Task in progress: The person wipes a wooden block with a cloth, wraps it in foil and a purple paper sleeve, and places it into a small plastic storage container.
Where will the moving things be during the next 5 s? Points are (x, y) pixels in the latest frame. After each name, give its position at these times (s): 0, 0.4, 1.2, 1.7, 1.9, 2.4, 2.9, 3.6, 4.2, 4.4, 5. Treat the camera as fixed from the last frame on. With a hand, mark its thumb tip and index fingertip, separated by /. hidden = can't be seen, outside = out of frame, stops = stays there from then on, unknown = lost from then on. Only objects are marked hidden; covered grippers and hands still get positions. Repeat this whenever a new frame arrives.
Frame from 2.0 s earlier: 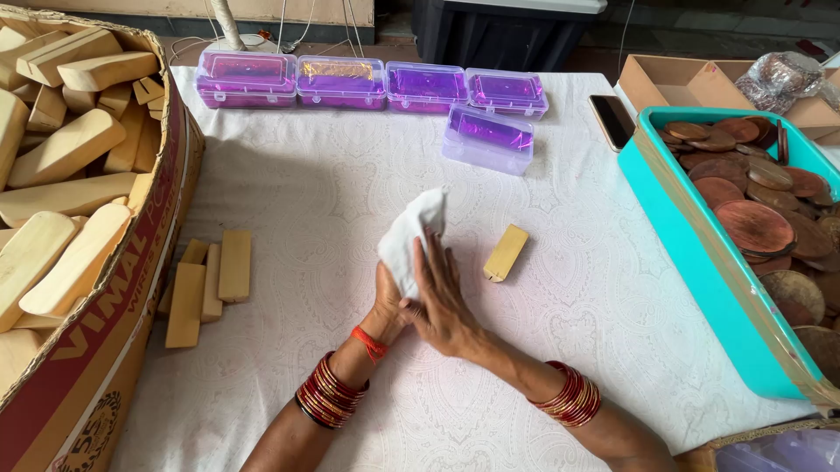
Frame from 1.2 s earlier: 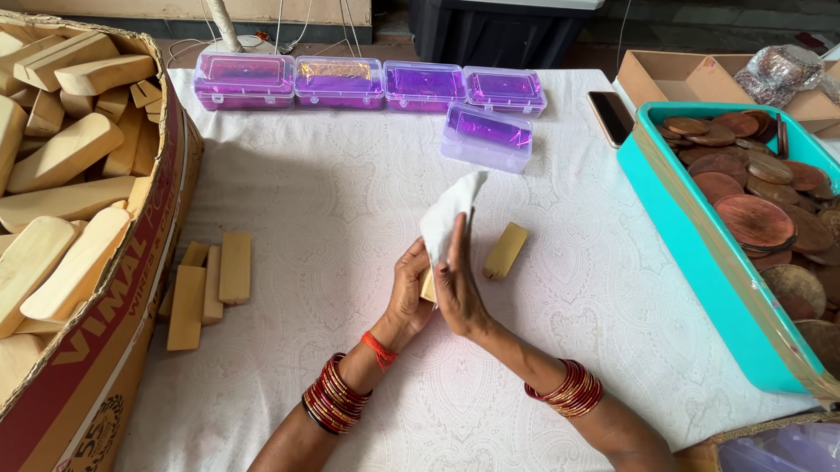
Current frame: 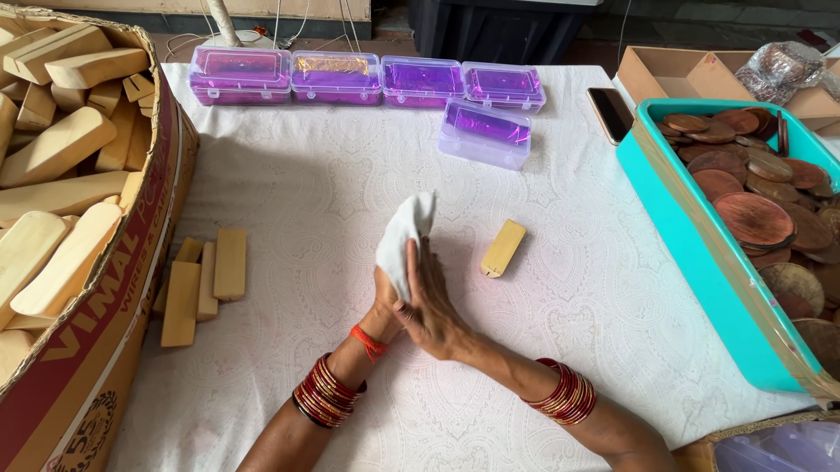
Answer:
white cloth: (403, 239) (430, 215) (422, 212) (428, 210) (392, 255) (389, 256) (401, 239) (424, 213) (411, 230) (395, 234) (397, 199)
pale wooden block: hidden hidden hidden (421, 279) (406, 219) (410, 221) (407, 247) (404, 281) hidden hidden hidden
left hand: (391, 234)/(409, 219) (421, 244)/(431, 221) (419, 243)/(427, 224) (421, 239)/(432, 218) (410, 235)/(421, 221) (406, 236)/(424, 222) (397, 237)/(416, 228) (404, 242)/(427, 238) (388, 238)/(415, 231) (400, 275)/(406, 218) (397, 238)/(406, 219)
right hand: (403, 307)/(415, 242) (423, 277)/(441, 215) (425, 267)/(442, 209) (427, 266)/(442, 210) (396, 315)/(404, 250) (402, 315)/(407, 249) (408, 311)/(412, 242) (412, 284)/(429, 217) (413, 294)/(424, 229) (401, 306)/(398, 242) (387, 250)/(407, 195)

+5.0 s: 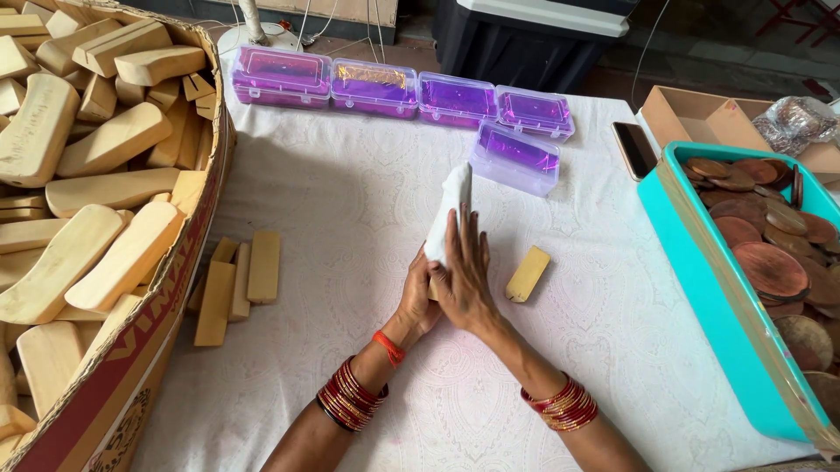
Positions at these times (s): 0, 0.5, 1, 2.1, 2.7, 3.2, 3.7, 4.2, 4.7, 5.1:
white cloth: (449, 214) (438, 204) (436, 201) (405, 253) (414, 233) (419, 238) (415, 234) (434, 226) (427, 228) (430, 239)
left hand: (438, 250)/(444, 231) (418, 236)/(440, 226) (424, 245)/(436, 225) (409, 238)/(419, 221) (401, 266)/(413, 225) (402, 235)/(416, 206) (410, 235)/(414, 200) (396, 235)/(428, 227) (396, 231)/(424, 218) (390, 225)/(425, 202)
right hand: (436, 263)/(457, 210) (425, 263)/(445, 210) (421, 264)/(438, 212) (406, 315)/(424, 253) (401, 301)/(416, 243) (414, 303)/(425, 243) (423, 306)/(429, 244) (428, 299)/(437, 241) (428, 300)/(435, 242) (425, 310)/(442, 252)

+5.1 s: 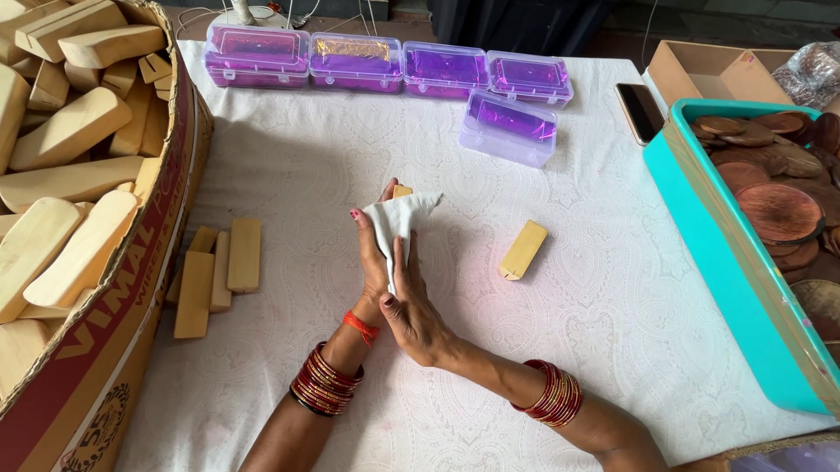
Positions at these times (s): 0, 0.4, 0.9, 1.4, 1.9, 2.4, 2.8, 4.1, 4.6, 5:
white cloth: (395, 223) (406, 215) (427, 208) (441, 198) (429, 200) (468, 191) (435, 194) (392, 219) (393, 208) (387, 237)
pale wooden block: (402, 194) hidden hidden hidden hidden (424, 253) (409, 243) hidden hidden (400, 194)
left hand: (354, 212)/(394, 186) (368, 223)/(403, 202) (384, 227)/(420, 218) (396, 229)/(429, 219) (389, 225)/(425, 213) (400, 225)/(429, 203) (406, 232)/(412, 199) (374, 223)/(401, 209) (379, 219)/(406, 211) (381, 227)/(395, 212)
right hand: (392, 297)/(409, 236) (413, 275)/(427, 219) (429, 255)/(447, 204) (437, 242)/(456, 194) (427, 244)/(444, 198) (438, 236)/(455, 195) (426, 244)/(436, 203) (391, 291)/(405, 228) (388, 283)/(401, 222) (388, 297)/(406, 239)

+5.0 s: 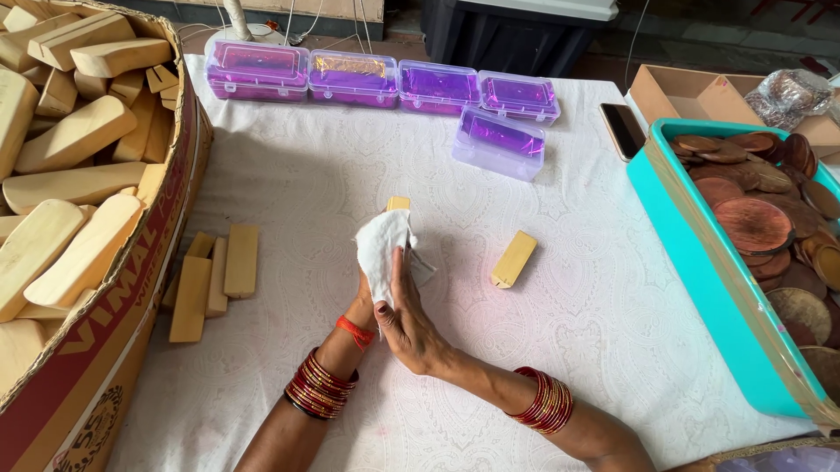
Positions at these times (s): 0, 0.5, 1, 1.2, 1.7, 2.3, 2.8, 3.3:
white cloth: (385, 246) (372, 241) (448, 181) (350, 133) (259, 242) (280, 259) stops
pale wooden block: (398, 206) (390, 201) (432, 259) (448, 252) (444, 263) (449, 264) (444, 264) (422, 250)
pale wooden block: (240, 260) (240, 260) (240, 260) (240, 260) (226, 254) (224, 230) (247, 244) (260, 249)
left hand: (379, 238)/(392, 224) (408, 233)/(423, 225) (425, 241)/(446, 246) (430, 248)/(448, 250) (433, 247)/(450, 254) (436, 247)/(454, 253) (433, 245)/(451, 245) (428, 244)/(426, 227)
right hand: (385, 305)/(403, 249) (384, 302)/(397, 239) (442, 215)/(451, 175) (336, 206)/(355, 156) (228, 311)/(210, 264) (250, 233)/(232, 220) (257, 297)/(249, 274) (489, 233)/(506, 199)

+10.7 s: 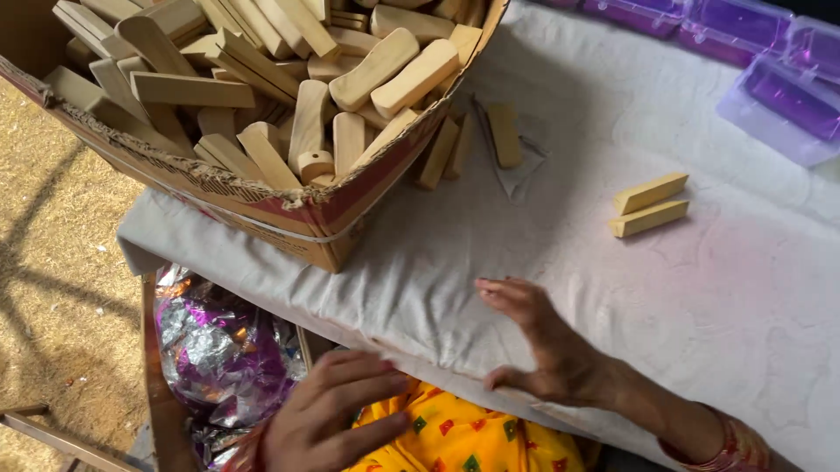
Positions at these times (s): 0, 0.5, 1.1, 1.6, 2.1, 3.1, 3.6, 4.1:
pale wooden block with marked end: (648, 219) (648, 219) (648, 219) (648, 219) (648, 219) (765, 240) (767, 267) (767, 267)
purple and silver foil sheet: hidden outside outside outside (418, 428) (691, 255) (680, 267) (660, 263)
left hand: (380, 451)/(385, 411) (658, 318)/(672, 308) outside/(252, 457) (226, 467)/(224, 464) (419, 415)/(449, 375) (656, 317)/(681, 287) (623, 231)/(638, 206) (614, 230)/(628, 197)
right hand: (495, 378)/(495, 301) (499, 450)/(457, 325) (583, 285)/(574, 265) (589, 283)/(580, 266) (580, 319)/(566, 277) (723, 224)/(745, 190) (598, 305)/(614, 263) (642, 306)/(693, 267)

